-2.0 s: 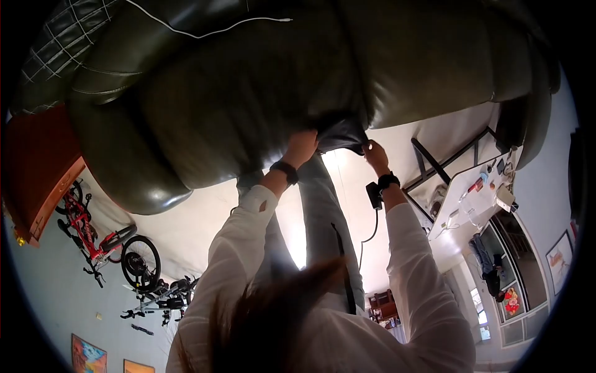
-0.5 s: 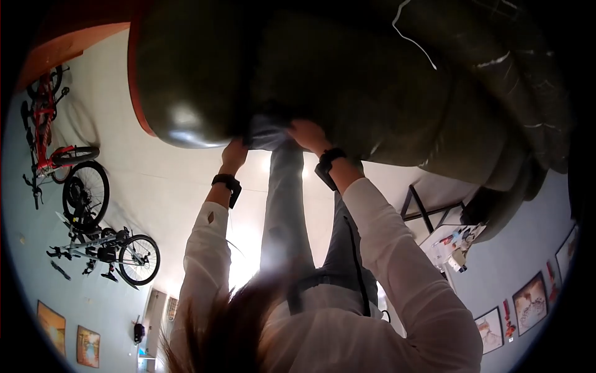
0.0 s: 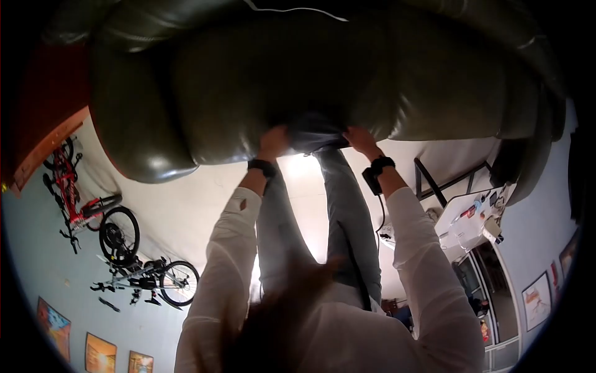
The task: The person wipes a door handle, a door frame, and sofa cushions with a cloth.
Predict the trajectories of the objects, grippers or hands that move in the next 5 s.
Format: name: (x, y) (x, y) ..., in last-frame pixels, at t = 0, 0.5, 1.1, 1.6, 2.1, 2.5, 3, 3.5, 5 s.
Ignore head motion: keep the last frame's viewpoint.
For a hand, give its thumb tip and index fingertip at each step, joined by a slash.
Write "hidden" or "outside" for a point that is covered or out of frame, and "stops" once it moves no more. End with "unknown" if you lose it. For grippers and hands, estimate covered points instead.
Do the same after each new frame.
dark gray cloth: (316, 131) (384, 132) (269, 140) (231, 171) (424, 184) (457, 192) (452, 170) (448, 157) (437, 84)
left hand: (290, 134)/(286, 130) (367, 135)/(364, 129) (250, 155)/(244, 150) (235, 181)/(226, 166) (411, 181)/(412, 171) (460, 192)/(456, 189) (461, 165)/(453, 167) (447, 145)/(445, 150) (434, 75)/(425, 68)
right hand: (341, 134)/(348, 136) (400, 141)/(401, 143) (290, 137)/(297, 135) (233, 199)/(237, 193) (443, 192)/(448, 179) (468, 176)/(467, 169) (471, 149)/(460, 142) (463, 131)/(446, 134) (422, 55)/(420, 51)

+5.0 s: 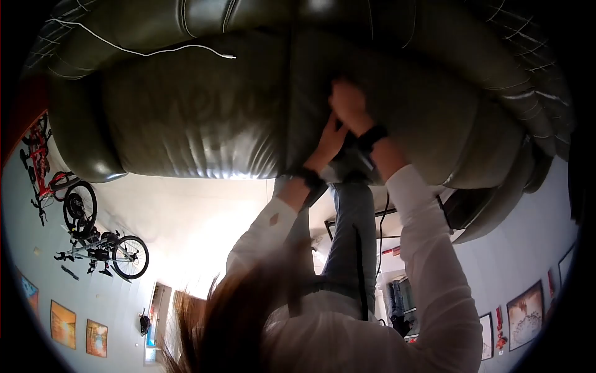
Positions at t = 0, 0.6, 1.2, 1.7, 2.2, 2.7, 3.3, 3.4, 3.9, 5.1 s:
dark gray cloth: (346, 133) (364, 97) (348, 134) (388, 104) (383, 133) (396, 147) (401, 159) (416, 158) (422, 165) (434, 163)
left hand: (346, 121)/(342, 109) (377, 111)/(366, 93) (357, 139)/(350, 121) (395, 109)/(388, 98) (389, 140)/(382, 124) (399, 161)/(392, 149) (406, 167)/(403, 155) (421, 162)/(418, 152) (424, 169)/(421, 163) (432, 166)/(428, 157)
right hand: (334, 96)/(336, 90) (360, 81)/(366, 78) (341, 112)/(346, 105) (383, 79)/(391, 75) (381, 114)/(388, 106) (396, 133)/(404, 130) (397, 145)/(404, 138) (414, 137)/(421, 130) (420, 144)/(427, 144) (442, 140)/(445, 141)

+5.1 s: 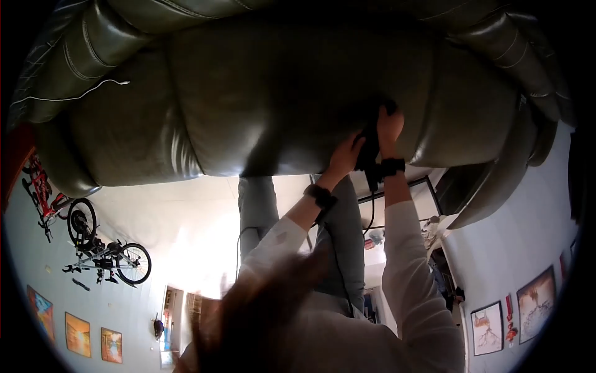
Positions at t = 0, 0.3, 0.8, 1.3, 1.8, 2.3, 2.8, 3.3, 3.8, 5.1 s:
dark gray cloth: (371, 138) (373, 152) (395, 125) (399, 142) (401, 155) (345, 182) (254, 170) (223, 178) (284, 161) (281, 168)
left hand: (363, 141)/(359, 130) (372, 159)/(370, 147) (392, 130)/(386, 119) (399, 145)/(393, 135) (399, 163)/(398, 155) (331, 193)/(329, 182) (234, 178)/(227, 169) (223, 189)/(219, 187) (269, 167)/(265, 164) (264, 178)/(258, 175)
right hand: (379, 105)/(388, 107) (366, 134)/(373, 125) (389, 94)/(394, 88) (389, 114)/(393, 108) (397, 133)/(403, 134) (358, 169)/(361, 169) (271, 163)/(284, 160) (227, 176)/(234, 167) (293, 159)/(301, 143) (298, 176)/(310, 163)

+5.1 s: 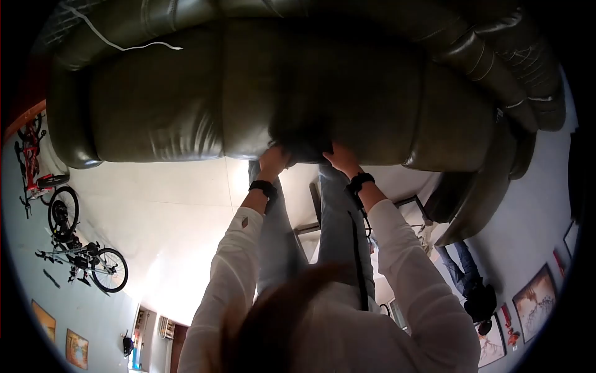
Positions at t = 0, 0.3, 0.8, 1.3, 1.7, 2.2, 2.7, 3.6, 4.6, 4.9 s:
dark gray cloth: (305, 146) (250, 166) (221, 170) (322, 155) (319, 148) (263, 157) (241, 161) (253, 135) (266, 139) (246, 148)
left hand: (290, 154)/(283, 154) (233, 170)/(230, 168) (214, 174)/(212, 171) (303, 159)/(298, 151) (306, 141)/(300, 133) (246, 160)/(241, 146) (236, 168)/(237, 157) (246, 143)/(247, 134) (252, 148)/(254, 136) (232, 157)/(235, 147)
right hand: (321, 153)/(331, 145) (265, 168)/(275, 159) (227, 179)/(231, 167) (340, 158)/(344, 150) (337, 153)/(342, 147) (281, 151)/(290, 147) (236, 139)/(248, 132) (254, 105)/(261, 100) (276, 117)/(283, 115) (259, 131)/(264, 127)

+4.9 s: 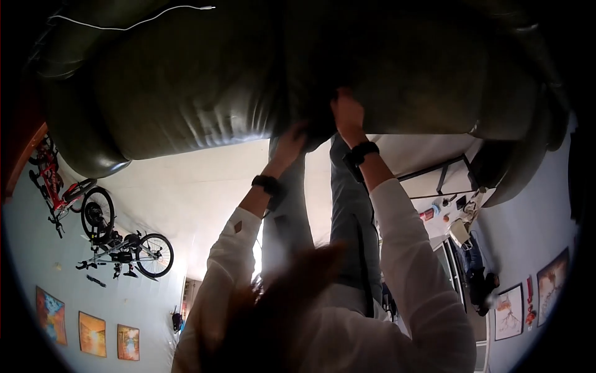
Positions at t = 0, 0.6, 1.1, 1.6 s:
dark gray cloth: (320, 123) (358, 130) (373, 138) (379, 147)
left hand: (304, 136)/(305, 122) (345, 141)/(345, 129) (361, 151)/(361, 139) (364, 154)/(367, 140)
right hand: (334, 102)/(339, 96) (371, 105)/(379, 101) (384, 115)/(389, 113) (393, 126)/(398, 123)

